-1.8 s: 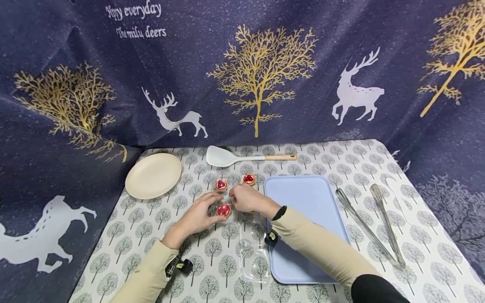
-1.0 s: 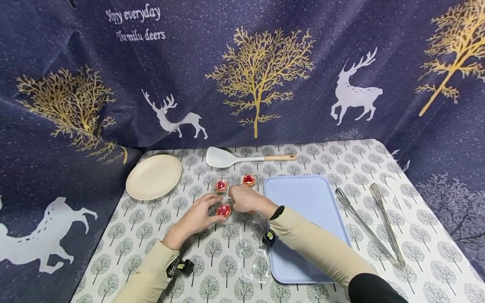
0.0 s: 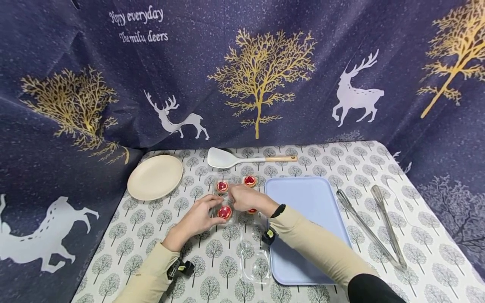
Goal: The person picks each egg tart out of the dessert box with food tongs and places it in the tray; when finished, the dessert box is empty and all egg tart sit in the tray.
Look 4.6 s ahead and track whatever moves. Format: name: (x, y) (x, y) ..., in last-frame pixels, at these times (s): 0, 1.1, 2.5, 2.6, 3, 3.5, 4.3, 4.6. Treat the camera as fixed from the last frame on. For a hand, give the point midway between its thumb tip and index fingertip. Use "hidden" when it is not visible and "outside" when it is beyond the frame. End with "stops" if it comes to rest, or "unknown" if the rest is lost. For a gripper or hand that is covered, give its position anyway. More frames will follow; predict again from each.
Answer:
right hand: (234, 203) (233, 203) (232, 200) (232, 200) (233, 203) (227, 203) (226, 208) (228, 212)

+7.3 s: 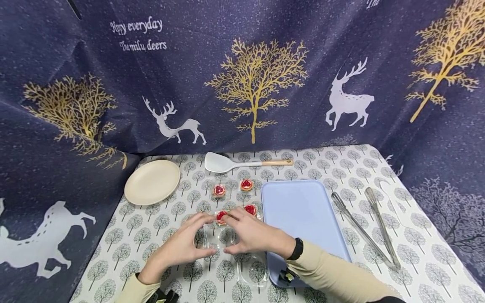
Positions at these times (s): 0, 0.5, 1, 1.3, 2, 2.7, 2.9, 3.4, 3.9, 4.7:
clear plastic dome lid: (219, 237) (217, 240) (216, 244) (216, 246) stops
left hand: (214, 235) (213, 240) (212, 244) (213, 247) (214, 247) (214, 247) (214, 247) (214, 247) (214, 247) (210, 236)
right hand: (221, 236) (219, 240) (219, 243) (219, 247) (221, 246) (222, 247) (222, 247) (222, 247) (223, 247) (224, 225)

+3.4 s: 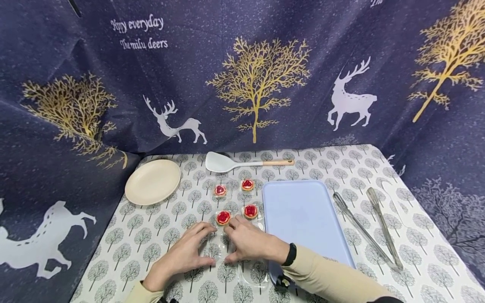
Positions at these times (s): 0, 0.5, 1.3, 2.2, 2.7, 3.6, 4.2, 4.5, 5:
left hand: (215, 248) (215, 248) (211, 237) (212, 213) (215, 204) (218, 192) (222, 186) stops
right hand: (223, 247) (224, 248) (225, 226) (226, 200) (226, 189) (226, 180) (229, 180) (229, 181) (233, 183)

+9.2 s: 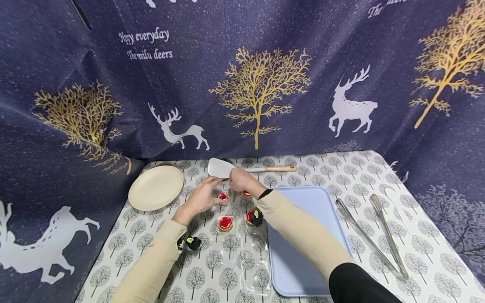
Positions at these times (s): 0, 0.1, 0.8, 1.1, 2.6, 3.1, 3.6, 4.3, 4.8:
clear plastic dome lid: (222, 193) (222, 193) (224, 192) (224, 194) (227, 208) (226, 216) (225, 225) (225, 248) (225, 266)
left hand: (223, 191) (222, 191) (224, 193) (224, 195) (227, 211) (226, 217) (223, 228) (220, 245) (222, 268)
right hand: (233, 185) (231, 186) (228, 185) (229, 187) (229, 208) (232, 217) (231, 228) (226, 251) (227, 269)

